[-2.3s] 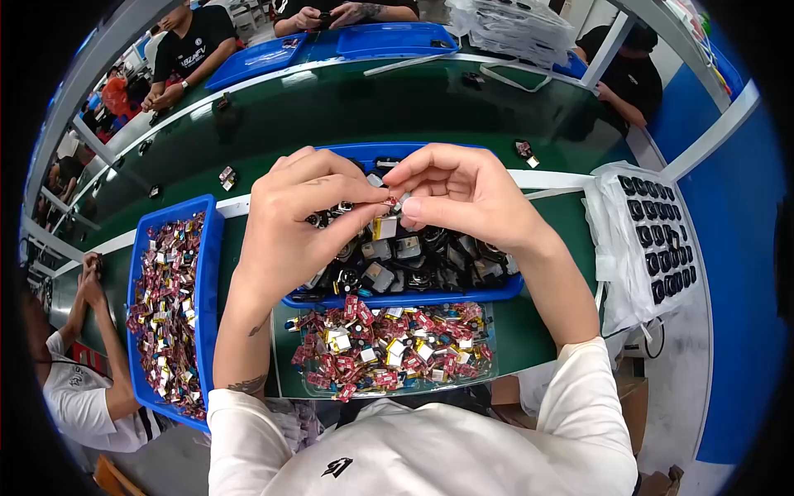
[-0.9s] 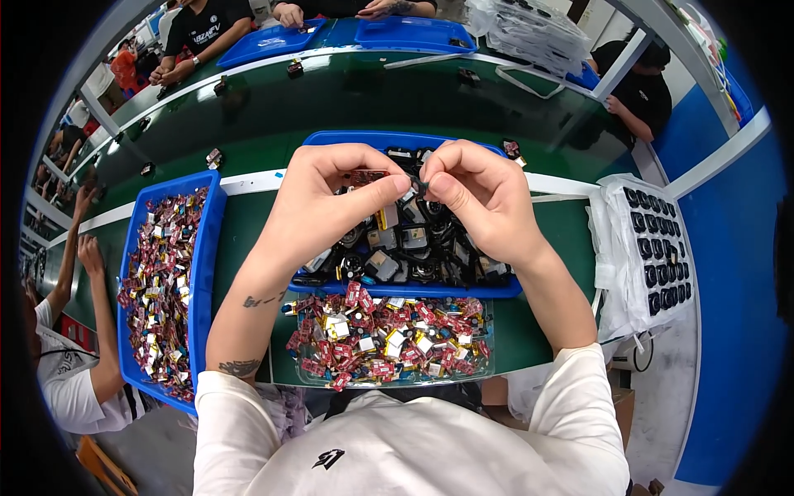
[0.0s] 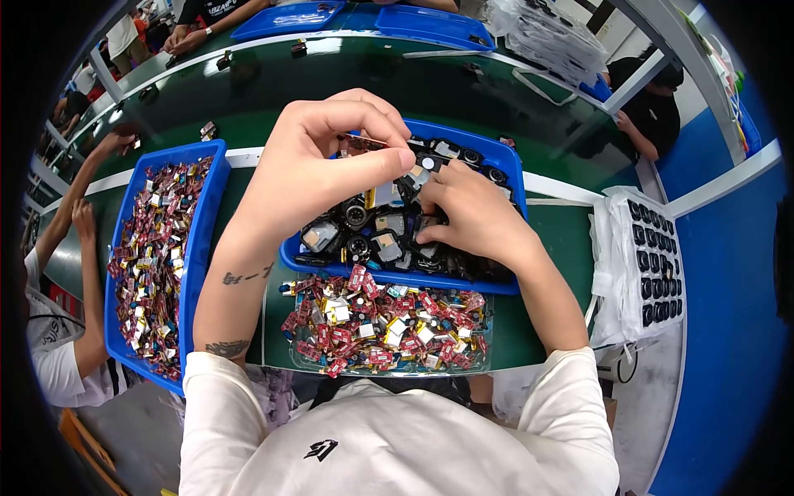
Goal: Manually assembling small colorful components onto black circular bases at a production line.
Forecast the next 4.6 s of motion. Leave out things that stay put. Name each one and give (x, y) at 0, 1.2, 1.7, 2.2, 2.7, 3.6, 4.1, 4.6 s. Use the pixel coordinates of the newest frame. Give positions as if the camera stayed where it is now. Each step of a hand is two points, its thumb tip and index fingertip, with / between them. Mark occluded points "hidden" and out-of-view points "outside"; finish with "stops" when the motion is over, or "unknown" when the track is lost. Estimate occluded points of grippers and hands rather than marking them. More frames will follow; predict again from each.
red circuit board with battery: (370, 151) (405, 176) (445, 163) (449, 167) (445, 173) (512, 162) (547, 157) (547, 157)
black watch case: hidden (439, 175) (462, 155) (464, 160) (438, 156) (509, 153) (545, 155) (545, 155)
red circuit board with battery: hidden hidden hidden hidden hidden (344, 279) (345, 272) (417, 191)
left hand: (404, 162)/(401, 162) (416, 168)/(416, 160) (418, 171)/(419, 150) (435, 171)/(435, 167) (428, 167)/(405, 173) (400, 102)/(373, 158) (420, 138)/(399, 153) (407, 180)/(399, 179)
right hand: (427, 222)/(432, 203) (437, 167)/(425, 149) (463, 144)/(457, 130) (452, 163)/(460, 153) (444, 165)/(438, 146) (553, 133)/(556, 130) (376, 261)/(369, 252) (441, 192)/(436, 185)

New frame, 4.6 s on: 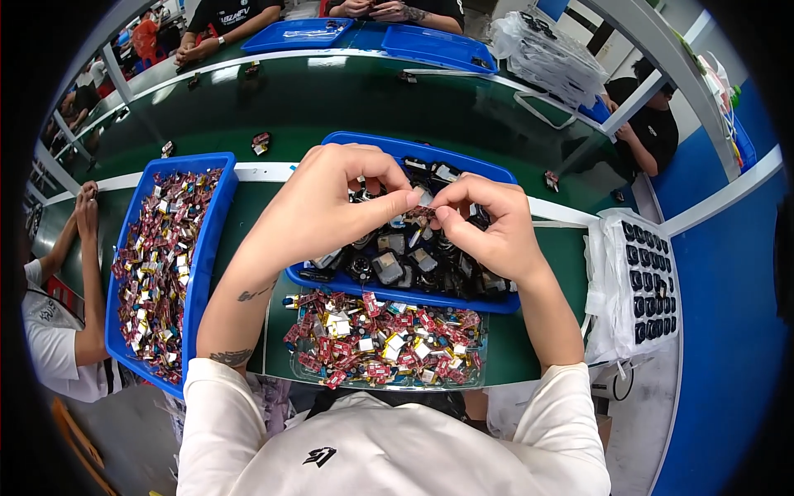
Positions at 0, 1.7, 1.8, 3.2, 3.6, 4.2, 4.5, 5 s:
red circuit board with battery: (422, 213) (408, 188) (400, 173) (400, 191) (409, 197) (451, 191) (464, 197) (461, 190)
black watch case: hidden hidden hidden (432, 199) (434, 199) (456, 187) (460, 187) (455, 182)
left hand: (411, 201)/(403, 199) (424, 203)/(417, 203) (416, 189)/(410, 189) (412, 198)/(409, 193) (422, 198)/(418, 194) (427, 202)/(424, 193) (436, 202)/(434, 197) (431, 193)/(418, 190)
right hand: (442, 212)/(438, 206) (453, 215)/(443, 213) (440, 267)/(426, 243) (431, 203)/(421, 180) (438, 194)/(429, 178) (456, 179)/(455, 164) (453, 189)/(460, 174) (453, 188)/(461, 177)

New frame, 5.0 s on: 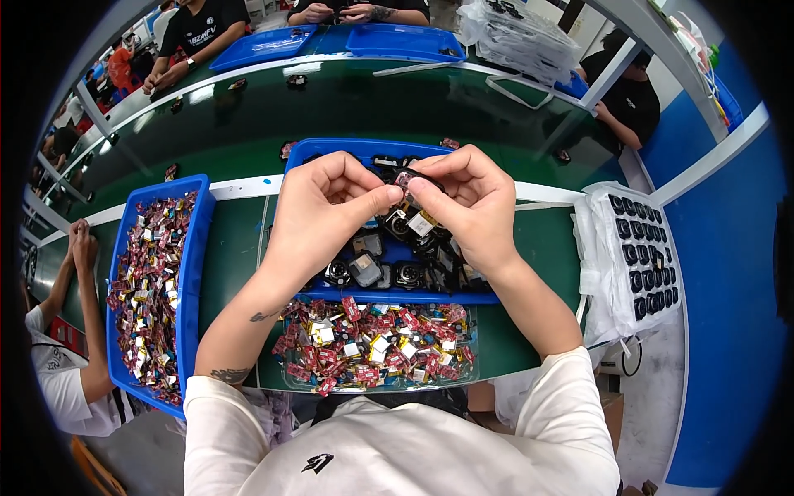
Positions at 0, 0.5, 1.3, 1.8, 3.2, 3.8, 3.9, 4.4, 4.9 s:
red circuit board with battery: (406, 187) (399, 213) (385, 277) (390, 283) hidden hidden hidden (567, 172) (567, 172)
black watch case: (418, 177) (407, 197) hidden hidden (600, 152) (587, 157) (585, 158) (566, 166) (566, 166)
left hand: (395, 192)/(382, 190) (387, 210)/(385, 206) (385, 264)/(387, 239) (401, 264)/(397, 239) (352, 183)/(348, 189) (351, 174)/(349, 174) (352, 169)/(348, 169) (335, 157)/(316, 182) (345, 162)/(333, 174)
right hand: (416, 184)/(423, 172) (409, 207)/(405, 183) (404, 278)/(396, 274) (420, 278)/(413, 273) (564, 148)/(580, 155) (573, 161)/(591, 171) (572, 164)/(589, 178) (516, 141)/(519, 135) (422, 259)/(418, 244)

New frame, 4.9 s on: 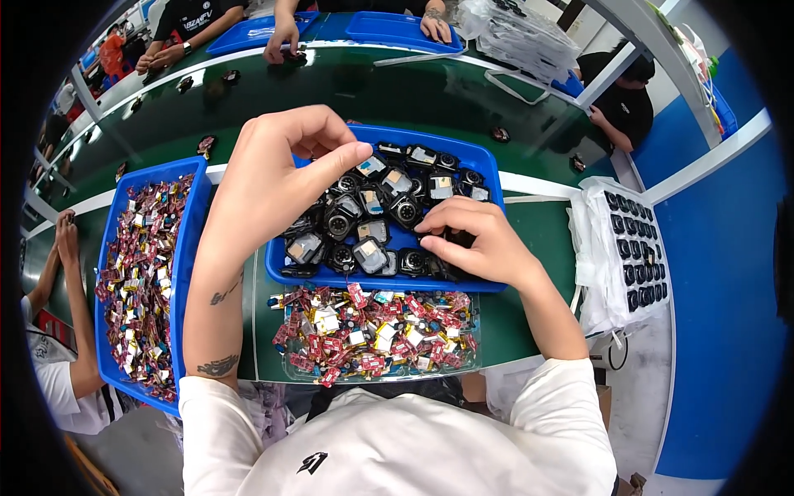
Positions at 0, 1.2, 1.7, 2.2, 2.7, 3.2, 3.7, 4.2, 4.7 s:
red circuit board with battery: (356, 294) (356, 294) (389, 256) (408, 313) (394, 336) (380, 356) (378, 354) (361, 355) (345, 348)
left hand: (363, 142)/(349, 155) (388, 151)/(378, 168) (391, 242)/(388, 234) (400, 321)/(389, 316) (395, 337)/(388, 317) (400, 356)/(400, 350) (394, 350)/(391, 345) (397, 358)/(393, 353) (381, 348)/(377, 343)
right hand: (429, 245)/(425, 230) (378, 294)/(366, 287) (411, 254)/(407, 244) (426, 309)/(426, 308) (418, 327)/(418, 319) (416, 368)/(418, 369) (417, 357)/(417, 352) (414, 337)/(424, 305) (444, 296)/(449, 285)

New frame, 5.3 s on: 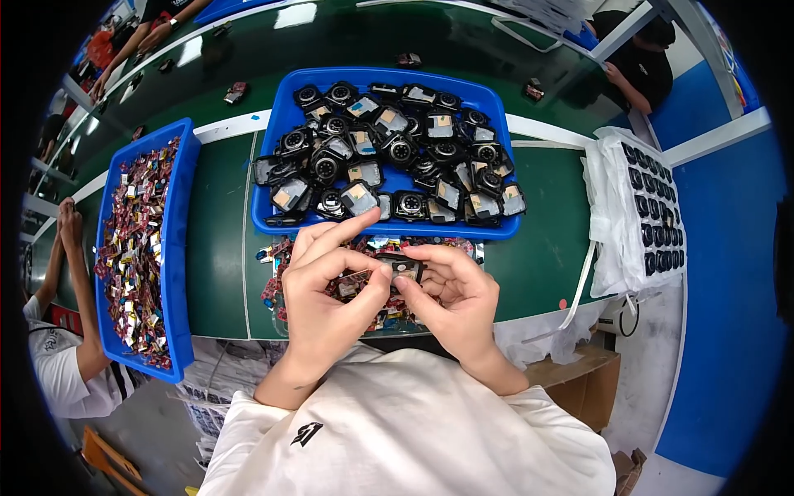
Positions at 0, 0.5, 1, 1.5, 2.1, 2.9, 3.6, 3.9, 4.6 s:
red circuit board with battery: (355, 283) (355, 282) (372, 275) (404, 283) (404, 282) (511, 128) hidden hidden (535, 102)
black watch case: (399, 268) (397, 269) (404, 260) (427, 271) (416, 277) (519, 130) hidden hidden (535, 96)
left hand: (382, 273)/(378, 268) (383, 275)/(382, 267) (389, 277)/(388, 259) (394, 296)/(391, 288) (389, 288)/(382, 284) (376, 293)/(381, 265) (373, 290)/(376, 276) (366, 275)/(369, 258) (388, 290)/(386, 276)
right hand: (399, 282)/(405, 248) (398, 283)/(399, 253) (419, 264)/(422, 246) (421, 270)/(439, 254) (409, 285)/(430, 276) (523, 126)/(523, 125) (565, 105)/(585, 108) (566, 106)/(581, 108) (444, 254)/(434, 234)

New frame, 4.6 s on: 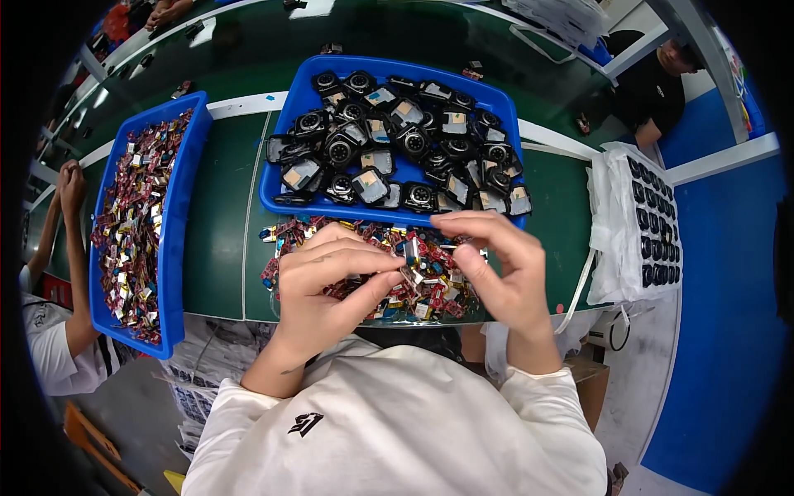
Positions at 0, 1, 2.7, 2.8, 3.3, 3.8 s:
red circuit board with battery: (407, 263) (388, 312) (353, 305) (354, 304) (363, 273) (363, 266)
black watch case: (498, 181) (498, 181) (498, 181) (508, 187) (425, 250) (414, 250)
left hand: (396, 278)/(397, 263) (378, 317)/(370, 307) (387, 307)/(384, 299) (387, 307)/(384, 299) (400, 268)/(399, 260) (397, 258)/(400, 251)
right hand: (455, 247)/(446, 226) (402, 317)/(404, 303) (509, 202)/(515, 182) (512, 200)/(519, 181) (422, 256)/(428, 217) (410, 263)/(409, 230)

